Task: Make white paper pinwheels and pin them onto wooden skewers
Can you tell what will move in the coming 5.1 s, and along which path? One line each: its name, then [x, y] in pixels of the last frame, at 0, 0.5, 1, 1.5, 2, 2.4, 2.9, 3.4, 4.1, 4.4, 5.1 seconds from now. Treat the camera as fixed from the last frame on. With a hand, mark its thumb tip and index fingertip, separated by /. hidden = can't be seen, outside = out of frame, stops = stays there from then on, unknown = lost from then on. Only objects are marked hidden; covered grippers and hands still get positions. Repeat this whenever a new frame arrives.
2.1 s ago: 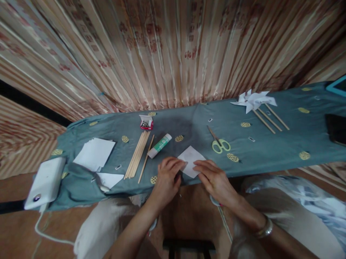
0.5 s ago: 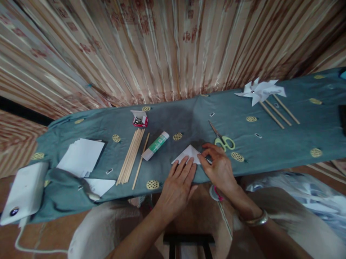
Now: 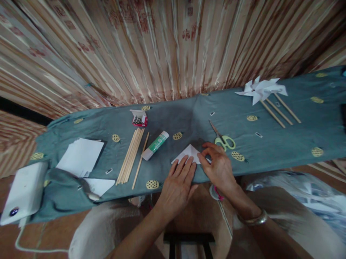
white paper square: [189, 155] [189, 155] [190, 155] [191, 158] [191, 157] [191, 159] [184, 154] [186, 167] [182, 168] [184, 167] [179, 165]
left hand: [197, 184]/[196, 164] [196, 184]/[195, 164] [196, 183]/[195, 163] [181, 184]/[183, 168] [179, 183]/[179, 169] [181, 178]/[180, 163] [190, 175]/[202, 163] [183, 180]/[186, 177] [173, 178]/[175, 171] [177, 185]/[183, 170] [190, 194]/[192, 174]
right hand: [200, 153]/[201, 157] [200, 154]/[200, 158] [197, 158]/[199, 152] [208, 162]/[204, 156] [213, 156]/[207, 151] [203, 161]/[202, 161] [205, 173]/[192, 169] [206, 177]/[190, 169] [193, 168]/[191, 171] [192, 165]/[191, 168] [193, 164]/[192, 167]

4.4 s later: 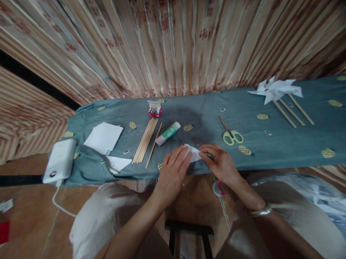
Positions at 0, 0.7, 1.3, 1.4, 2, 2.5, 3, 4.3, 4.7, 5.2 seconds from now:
left hand: [186, 167]/[192, 155] [196, 179]/[199, 161] [196, 180]/[198, 161] [196, 180]/[198, 161] [195, 180]/[197, 160] [188, 178]/[192, 160] [182, 180]/[186, 162] [171, 189]/[170, 170] [178, 159]/[177, 155] [187, 147]/[185, 150]
right hand: [200, 153]/[198, 155] [201, 151]/[200, 155] [200, 151]/[200, 155] [201, 151]/[201, 155] [200, 151]/[201, 155] [197, 154]/[199, 154] [201, 156]/[202, 152] [207, 156]/[207, 156] [206, 157]/[203, 157] [210, 150]/[206, 149]

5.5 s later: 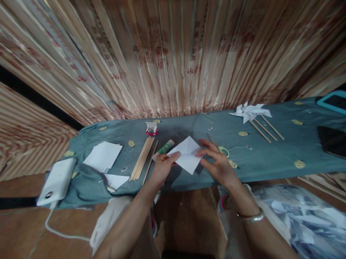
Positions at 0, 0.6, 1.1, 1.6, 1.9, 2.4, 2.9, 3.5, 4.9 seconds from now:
white paper square: [188, 155] [182, 142] [178, 137] [175, 135] [177, 137] [177, 137] [178, 137] [178, 137] [181, 140]
green-handled scissors: [217, 148] [216, 146] [203, 150] [196, 161] stops
left hand: [182, 153]/[180, 157] [178, 144]/[176, 147] [173, 140]/[172, 142] [171, 140]/[170, 142] [173, 141]/[171, 143] [174, 141]/[171, 144] [174, 141]/[172, 144] [175, 141]/[172, 145] [177, 144]/[175, 148]
right hand: [200, 158]/[196, 157] [219, 152]/[220, 149] [207, 157]/[207, 152] [197, 170]/[191, 163] stops

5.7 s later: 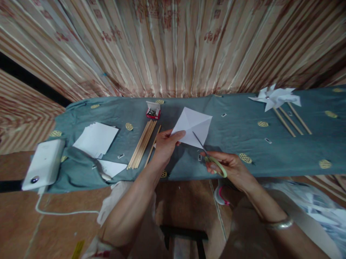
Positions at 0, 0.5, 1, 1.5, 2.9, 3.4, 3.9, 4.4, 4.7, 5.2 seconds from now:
white paper square: [192, 128] [192, 128] [192, 128] [189, 125] [209, 146] [202, 139] [194, 135] [184, 127] [187, 128] [188, 129]
green-handled scissors: [207, 153] [207, 154] [207, 153] [207, 156] [233, 134] [226, 133] [218, 140] [204, 167] stops
left hand: [188, 132]/[183, 138] [188, 132]/[183, 138] [188, 132]/[184, 137] [185, 129]/[180, 132] [202, 141]/[204, 140] [206, 147]/[200, 147] [196, 139]/[191, 141] [186, 131]/[182, 132] [188, 133]/[184, 134] [189, 134]/[184, 136]
right hand: [208, 165]/[202, 155] [208, 164]/[202, 155] [207, 165]/[202, 155] [210, 168]/[201, 159] [218, 148]/[223, 138] [210, 142]/[217, 135] [209, 148]/[210, 145] [202, 178]/[195, 170] stops

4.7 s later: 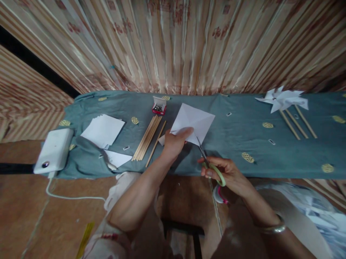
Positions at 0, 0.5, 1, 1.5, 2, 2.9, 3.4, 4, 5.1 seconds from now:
left hand: [193, 129]/[189, 130] [194, 130]/[189, 131] [194, 130]/[189, 131] [193, 129]/[189, 131] [193, 130]/[189, 132] [194, 132]/[190, 135] [195, 133]/[190, 136] [196, 134]/[191, 138] [196, 136]/[192, 140]

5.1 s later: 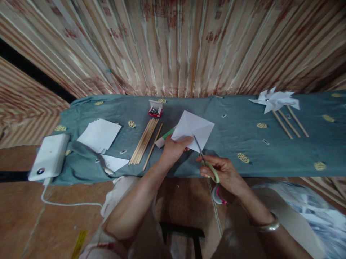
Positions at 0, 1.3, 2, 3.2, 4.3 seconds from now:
white paper square: [193, 131] [191, 129] [206, 150] [205, 138] [187, 119]
green-handled scissors: [204, 158] [202, 159] [234, 141] [228, 139] [199, 154]
left hand: [192, 138]/[188, 142] [190, 136]/[186, 140] [201, 158]/[197, 155] [204, 137]/[202, 138] [183, 120]/[182, 121]
right hand: [198, 171]/[195, 163] [197, 174]/[195, 166] [228, 148]/[223, 143] [214, 144]/[217, 143] [194, 164]/[190, 160]

